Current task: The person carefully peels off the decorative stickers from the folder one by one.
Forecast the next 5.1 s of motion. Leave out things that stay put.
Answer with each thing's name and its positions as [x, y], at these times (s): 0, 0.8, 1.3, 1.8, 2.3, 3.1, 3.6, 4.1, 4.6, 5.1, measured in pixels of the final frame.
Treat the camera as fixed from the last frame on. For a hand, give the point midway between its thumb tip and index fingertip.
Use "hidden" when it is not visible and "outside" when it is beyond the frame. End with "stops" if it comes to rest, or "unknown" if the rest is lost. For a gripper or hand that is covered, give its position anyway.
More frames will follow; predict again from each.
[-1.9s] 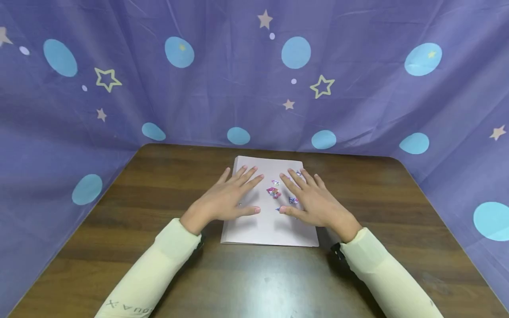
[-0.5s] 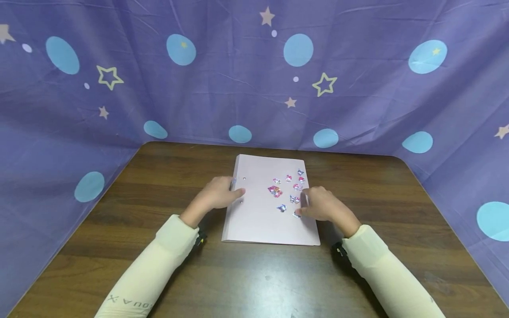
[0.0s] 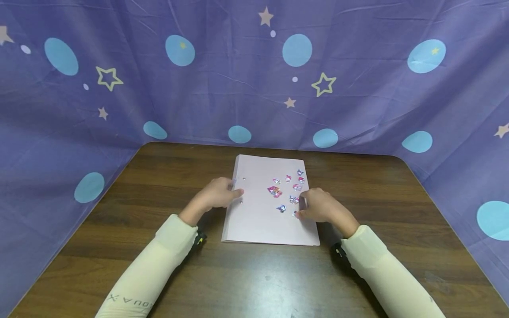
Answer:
blue-purple cartoon sticker: [282, 208] [282, 208] [282, 208] [282, 208] [282, 208] [282, 208] [285, 203] [284, 204] [284, 202] [287, 198]
left hand: [233, 191] [230, 186] [228, 185] [230, 181] [234, 179] stops
right hand: [293, 209] [294, 213] [294, 214] [293, 208] [291, 208] [287, 200] [279, 206] [283, 207] [285, 204] [288, 198]

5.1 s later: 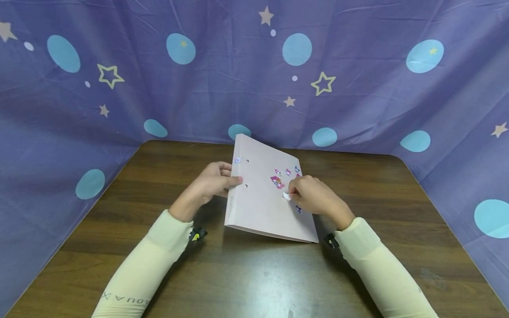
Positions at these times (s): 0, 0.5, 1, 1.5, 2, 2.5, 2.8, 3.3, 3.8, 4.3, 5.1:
blue-purple cartoon sticker: [286, 196] [305, 186] [310, 201] stops
right hand: [287, 196] [301, 187] [311, 188] [295, 199] [289, 210] [289, 211] [289, 212] [290, 213] [293, 211] [291, 212] [295, 210]

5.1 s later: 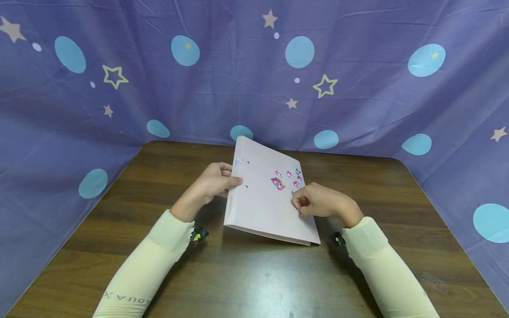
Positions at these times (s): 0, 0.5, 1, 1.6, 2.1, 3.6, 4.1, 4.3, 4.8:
dark blue and white cartoon sticker: [300, 212] [302, 211] [307, 203] [316, 197] [315, 199] hidden hidden hidden hidden
right hand: [297, 210] [300, 208] [305, 202] [316, 197] [312, 199] [276, 188] [277, 187] [277, 185] [279, 180]

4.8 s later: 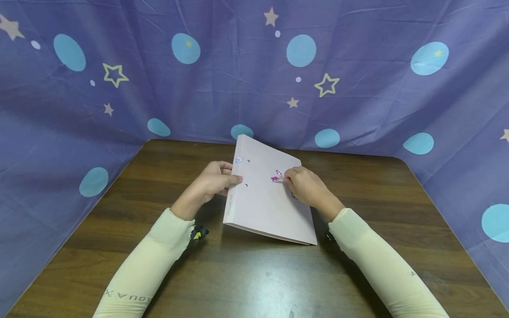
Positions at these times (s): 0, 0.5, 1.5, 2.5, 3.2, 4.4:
large pink cartoon sticker: [278, 179] [290, 175] [318, 187] hidden hidden hidden
right hand: [280, 179] [292, 174] [329, 190] [283, 174] [276, 176] [275, 177]

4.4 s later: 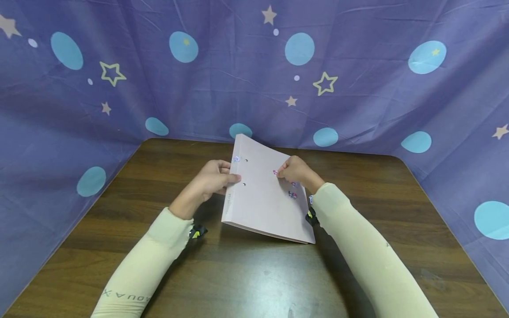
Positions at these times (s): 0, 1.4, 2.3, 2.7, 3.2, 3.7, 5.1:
small pink and white sticker: [276, 172] [277, 172] [310, 173] [312, 179] [312, 180] hidden hidden
right hand: [273, 176] [280, 174] [310, 176] [316, 180] [312, 179] [294, 171] [282, 175]

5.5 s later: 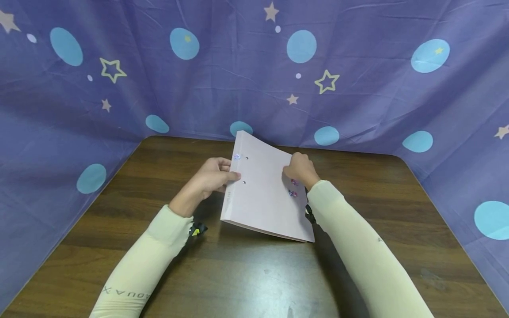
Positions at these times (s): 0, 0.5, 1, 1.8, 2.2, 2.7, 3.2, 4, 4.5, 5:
small pink cartoon sticker: hidden hidden hidden hidden hidden hidden [288, 170] [303, 173] [312, 175] [311, 176]
right hand: [283, 171] [284, 169] [282, 166] [279, 164] [279, 163] [284, 168] [289, 169] [314, 165] [312, 175] [311, 175]

